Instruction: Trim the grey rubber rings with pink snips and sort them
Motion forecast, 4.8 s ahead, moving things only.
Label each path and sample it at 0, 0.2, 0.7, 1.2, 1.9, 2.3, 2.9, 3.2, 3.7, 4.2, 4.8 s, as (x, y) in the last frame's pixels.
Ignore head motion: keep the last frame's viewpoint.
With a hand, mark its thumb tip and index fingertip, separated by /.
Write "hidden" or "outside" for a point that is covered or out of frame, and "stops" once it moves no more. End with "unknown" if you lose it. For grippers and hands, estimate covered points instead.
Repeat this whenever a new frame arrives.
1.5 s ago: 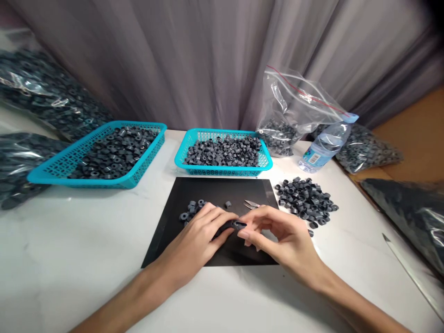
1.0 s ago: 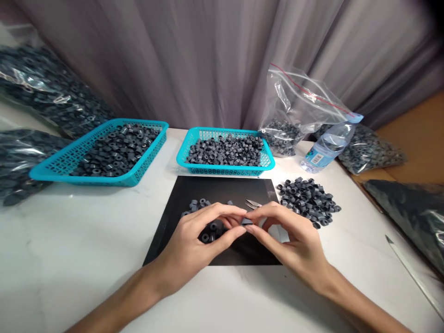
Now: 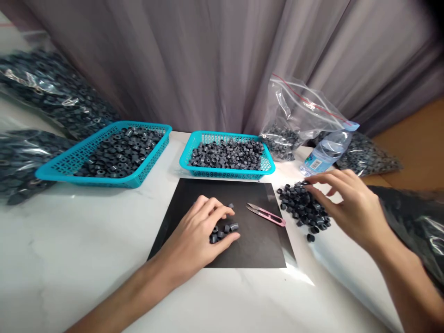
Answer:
pink snips: (266, 215) (266, 215) (266, 215) (266, 215) (266, 215) (266, 215) (266, 215) (266, 215) (262, 207) (275, 204) (265, 227)
grey rubber ring: (231, 206) (231, 206) (233, 206) (241, 221) (250, 231) (250, 233) (250, 234) (246, 230) (245, 231) (243, 224) (240, 225)
left hand: (236, 232)/(235, 219) (225, 212)/(224, 204) (232, 209)/(235, 207) (239, 226)/(240, 214) (249, 239)/(244, 218) (250, 238)/(244, 220) (249, 240)/(244, 219) (245, 235)/(247, 224) (239, 232)/(248, 230) (241, 231)/(243, 225) (237, 231)/(242, 225)
right hand: (309, 190)/(305, 187) (327, 193)/(321, 192) (330, 192)/(324, 190) (312, 190)/(306, 186) (257, 237)/(255, 231) (258, 239)/(253, 231) (259, 239)/(254, 230) (260, 232)/(256, 220) (266, 212)/(267, 212) (276, 214)/(269, 211) (275, 235)/(262, 211)

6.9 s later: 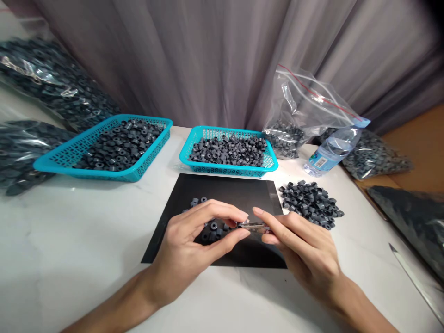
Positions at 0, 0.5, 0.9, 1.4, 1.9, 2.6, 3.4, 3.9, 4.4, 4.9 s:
pink snips: (259, 227) (259, 227) (259, 227) (269, 219) (266, 215) (269, 219) (313, 191) (314, 190) (271, 222) (274, 213)
grey rubber ring: hidden hidden hidden hidden hidden hidden (232, 224) (235, 219) (240, 223) (235, 214)
left hand: (242, 232)/(246, 225) (241, 233)/(246, 226) (241, 233)/(245, 226) (241, 232)/(245, 225) (239, 237)/(245, 230) (239, 238)/(243, 232) (238, 231)/(239, 217) (233, 223)/(237, 221) (239, 229)/(248, 220) (236, 222)/(244, 210)
right hand: (270, 234)/(258, 210) (270, 235)/(259, 211) (270, 236)/(260, 210) (282, 225)/(272, 201) (277, 221)/(268, 198) (280, 226)/(275, 201) (313, 196)/(309, 192) (301, 194)/(305, 188) (252, 223)/(247, 231) (257, 220)/(245, 230)

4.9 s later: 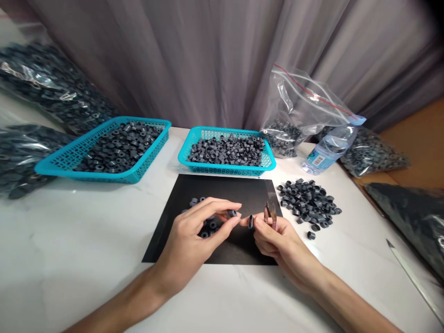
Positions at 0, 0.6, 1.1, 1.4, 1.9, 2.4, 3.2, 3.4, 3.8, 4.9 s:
pink snips: (271, 212) (270, 211) (270, 212) (271, 211) (266, 211) (268, 206) (272, 213) (271, 213) (272, 217) (262, 220)
grey rubber ring: (232, 214) (237, 221) (243, 219) (244, 221) hidden hidden hidden hidden hidden hidden
grey rubber ring: hidden hidden hidden hidden hidden (228, 222) (235, 219) (235, 219) (239, 226) (235, 222)
left hand: (234, 221)/(242, 209) (240, 226)/(241, 218) (243, 226)/(245, 220) (244, 229)/(247, 222) (249, 246)/(253, 221) (228, 224)/(232, 221) (241, 227)/(241, 218) (239, 225)/(242, 218) (239, 231)/(246, 224) (236, 226)/(244, 218)
right hand: (255, 218)/(243, 229) (254, 215)/(269, 237) (253, 217)/(278, 245) (253, 217)/(276, 245) (252, 217)/(262, 236) (255, 212)/(261, 227) (257, 215)/(258, 229) (256, 216)/(256, 229) (255, 217)/(255, 228) (251, 224)/(256, 238)

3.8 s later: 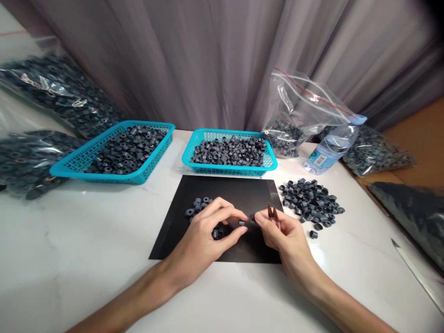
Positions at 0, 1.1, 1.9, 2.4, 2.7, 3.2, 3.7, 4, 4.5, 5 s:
pink snips: (273, 216) (264, 219) (264, 218) (263, 220) (266, 214) (274, 242) (279, 232) (281, 229) (283, 224) (268, 227)
grey rubber ring: (241, 224) (238, 220) (240, 219) (242, 222) (245, 223) (249, 225) (252, 226) (252, 227) (251, 227) (249, 223)
left hand: (242, 229)/(248, 223) (239, 224)/(246, 216) (242, 226)/(242, 218) (245, 228)/(245, 225) (248, 230)/(242, 225) (248, 232)/(244, 229) (250, 229)/(248, 228) (248, 225)/(247, 231) (246, 221)/(246, 230) (243, 219)/(244, 224)
right hand: (257, 216)/(257, 227) (253, 222)/(258, 236) (252, 220)/(251, 233) (251, 222)/(250, 235) (255, 217)/(257, 232) (254, 230)/(251, 228) (259, 223)/(256, 230) (260, 221)/(257, 232) (259, 218)/(256, 227) (258, 224)/(252, 215)

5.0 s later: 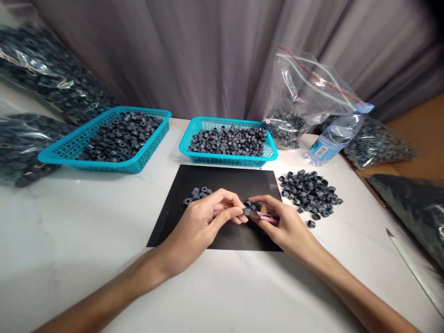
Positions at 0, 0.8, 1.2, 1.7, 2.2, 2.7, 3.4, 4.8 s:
pink snips: (265, 216) (270, 214) (285, 189) (280, 188) (266, 190) (259, 188) (264, 185) (225, 232)
left hand: (241, 207)/(241, 213) (239, 212)/(243, 224) (238, 211)/(243, 220) (239, 210)/(241, 214) (246, 196)/(256, 199) (244, 200)/(250, 203) (317, 72)/(316, 62) (210, 195)/(221, 190)
right hand: (255, 214)/(250, 205) (250, 212)/(255, 225) (281, 189)/(283, 198) (278, 191)/(279, 185) (269, 192)/(266, 195) (264, 190)/(259, 195) (269, 187)/(263, 189) (231, 232)/(218, 226)

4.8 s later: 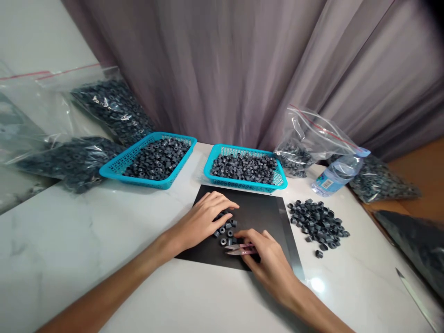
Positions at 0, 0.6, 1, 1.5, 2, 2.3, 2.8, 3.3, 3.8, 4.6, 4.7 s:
pink snips: (242, 250) (272, 231) (271, 228) (281, 220) (285, 226) (283, 234) (282, 242) (279, 238) (277, 229) (267, 232) (269, 230)
grey rubber ring: hidden hidden (263, 229) (273, 226) (273, 225) (270, 232) (266, 232) (266, 231) (262, 231) (257, 231) (257, 230)
left hand: (232, 213)/(241, 210) (259, 240)/(264, 233) (255, 234)/(261, 227) (256, 226)/(256, 224) (258, 223)/(261, 215) (260, 225)/(263, 222) (264, 234)/(265, 229) (253, 231)/(253, 214) (239, 225)/(238, 223) (252, 232)/(256, 230) (254, 234)/(256, 230)
right hand: (247, 250)/(236, 242) (265, 231)/(266, 233) (268, 232)/(263, 227) (273, 225)/(272, 230) (276, 230)/(275, 231) (275, 236)/(273, 236) (270, 238)/(270, 241) (273, 235)/(271, 235) (272, 227)/(272, 232) (259, 232)/(258, 233) (261, 230)/(260, 232)

